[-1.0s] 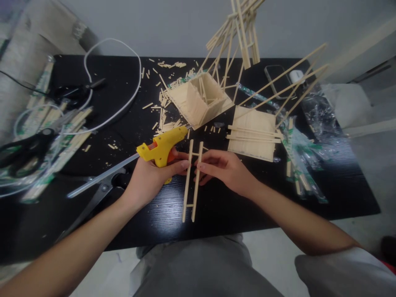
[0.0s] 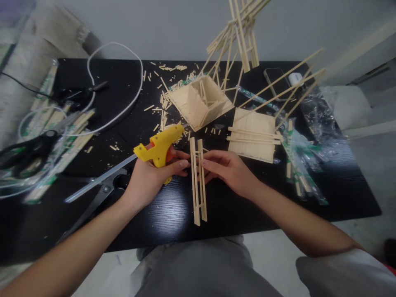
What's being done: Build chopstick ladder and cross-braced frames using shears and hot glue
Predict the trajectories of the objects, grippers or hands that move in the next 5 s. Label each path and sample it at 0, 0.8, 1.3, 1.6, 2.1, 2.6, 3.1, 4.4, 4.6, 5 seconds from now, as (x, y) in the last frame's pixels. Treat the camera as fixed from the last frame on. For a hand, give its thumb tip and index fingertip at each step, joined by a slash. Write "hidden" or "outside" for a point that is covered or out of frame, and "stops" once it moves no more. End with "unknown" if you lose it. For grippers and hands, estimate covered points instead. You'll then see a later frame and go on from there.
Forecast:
yellow hot glue gun: (159, 146) (155, 146) (156, 147) (153, 144) (142, 138) (141, 137) (132, 134) (156, 143) (159, 144) (159, 144)
chopstick ladder frame: (199, 181) (205, 186) (204, 183) (207, 184) (198, 176) (198, 181) (196, 180) (196, 191) (194, 191) (192, 191)
chopstick ladder frame: (254, 139) (254, 139) (254, 139) (254, 139) (254, 139) (253, 139) (231, 163) (189, 195) stops
left hand: (188, 162)/(177, 155) (187, 160)/(174, 156) (188, 162)/(174, 157) (186, 159)/(171, 155) (176, 148)/(163, 146) (174, 149)/(162, 145) (170, 145)/(156, 143) (183, 158)/(172, 152) (185, 161)/(173, 155) (183, 162)/(173, 155)
right hand: (198, 163)/(196, 164) (192, 172)/(193, 174) (193, 170)/(192, 173) (193, 172)/(192, 174) (237, 142)/(231, 137) (246, 145)/(241, 144) (236, 149)/(250, 126) (202, 178)/(209, 174) (200, 178)/(206, 176) (205, 169)/(206, 171)

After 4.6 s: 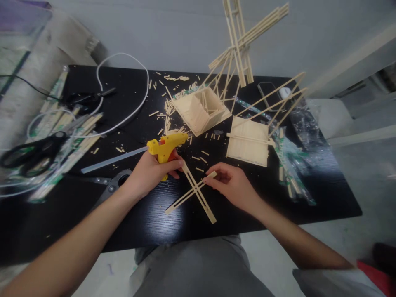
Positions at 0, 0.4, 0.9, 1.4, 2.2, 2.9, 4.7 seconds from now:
yellow hot glue gun: (165, 147) (165, 147) (167, 147) (166, 147) (157, 142) (153, 140) (150, 132)
chopstick ladder frame: (250, 139) (250, 139) (250, 139) (250, 139) (251, 140) (196, 187) (191, 189)
left hand: (189, 163)/(177, 157) (187, 164)/(177, 157) (186, 164)/(178, 160) (181, 160)/(177, 161) (173, 150)/(168, 154) (175, 148)/(167, 150) (163, 144)/(153, 141)
right hand: (201, 179)/(206, 177) (206, 171)/(207, 173) (202, 171)/(205, 171) (200, 169)/(201, 170) (250, 144)/(246, 140) (202, 183)/(201, 187) (213, 181)/(207, 169)

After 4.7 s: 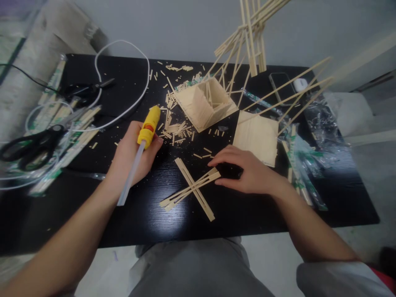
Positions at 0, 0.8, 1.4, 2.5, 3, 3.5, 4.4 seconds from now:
yellow hot glue gun: (149, 127) (159, 133) (158, 143) (149, 140) (109, 133) (165, 168) (168, 167)
chopstick ladder frame: (191, 189) (184, 193) (184, 193) (178, 184) (186, 137) (173, 129) (179, 130)
short chopstick piece: hidden (214, 158) (207, 160) (183, 148) hidden hidden hidden
left hand: (163, 140)/(152, 137) (171, 141)/(162, 141) (185, 154)/(178, 152) (177, 147)/(174, 150) (155, 132)/(156, 140) (182, 161)/(178, 157) (184, 160)/(182, 160)
right hand: (215, 180)/(209, 168) (214, 156)/(214, 159) (204, 164)/(211, 161) (205, 170)/(205, 166) (210, 150)/(216, 150) (194, 164)/(204, 161) (193, 165)/(202, 163)

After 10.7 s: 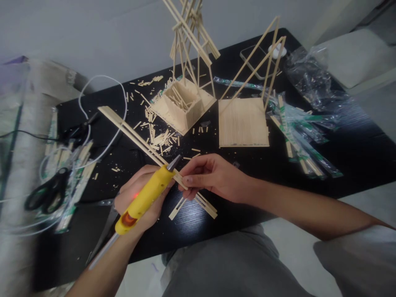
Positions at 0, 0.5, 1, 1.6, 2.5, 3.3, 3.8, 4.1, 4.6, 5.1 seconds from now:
yellow hot glue gun: (145, 198) (145, 197) (151, 196) (157, 199) hidden (163, 182) (164, 183) (164, 184) (162, 185) (168, 185)
chopstick ladder frame: (142, 146) (144, 147) (156, 147) (160, 148) (152, 131) (167, 112) (166, 115) (164, 116) (164, 118) (160, 121)
left hand: (170, 180)/(170, 179) (172, 177)/(172, 179) (173, 178)/(173, 175) (175, 187)/(175, 179) unknown
right hand: (180, 181)/(180, 178) (180, 181)/(180, 177) (180, 171)/(183, 177) (181, 175)/(181, 175) (183, 170)/(182, 157) (186, 156)/(192, 146) stops

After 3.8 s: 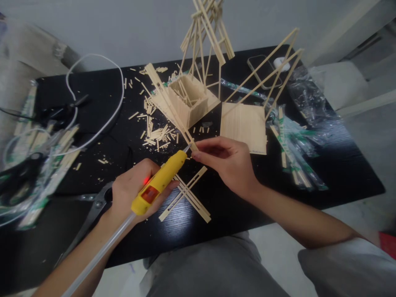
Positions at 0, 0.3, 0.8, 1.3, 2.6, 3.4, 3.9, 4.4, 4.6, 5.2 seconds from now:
yellow hot glue gun: (160, 181) (159, 183) (157, 184) (162, 184) (163, 184) (162, 184) (163, 185) (100, 168) (50, 158) (43, 151)
chopstick ladder frame: (173, 108) (171, 109) (170, 111) (165, 114) (163, 117) (167, 116) (163, 116) (156, 124) (146, 144) (146, 160)
left hand: (175, 178)/(160, 182) (175, 178)/(160, 181) (171, 179)/(164, 177) (177, 180)/(168, 175) (174, 179)/(168, 175) (174, 179)/(167, 177) (174, 179)/(169, 177) (135, 154)/(127, 164) (117, 145)/(105, 157) (109, 138)/(93, 149)
right hand: (188, 155)/(195, 146) (188, 155)/(195, 147) (189, 155)/(195, 146) (190, 156)/(194, 146) (191, 157)/(193, 147) (191, 156)/(193, 146) (190, 160)/(193, 148) (188, 161)/(188, 155) stops

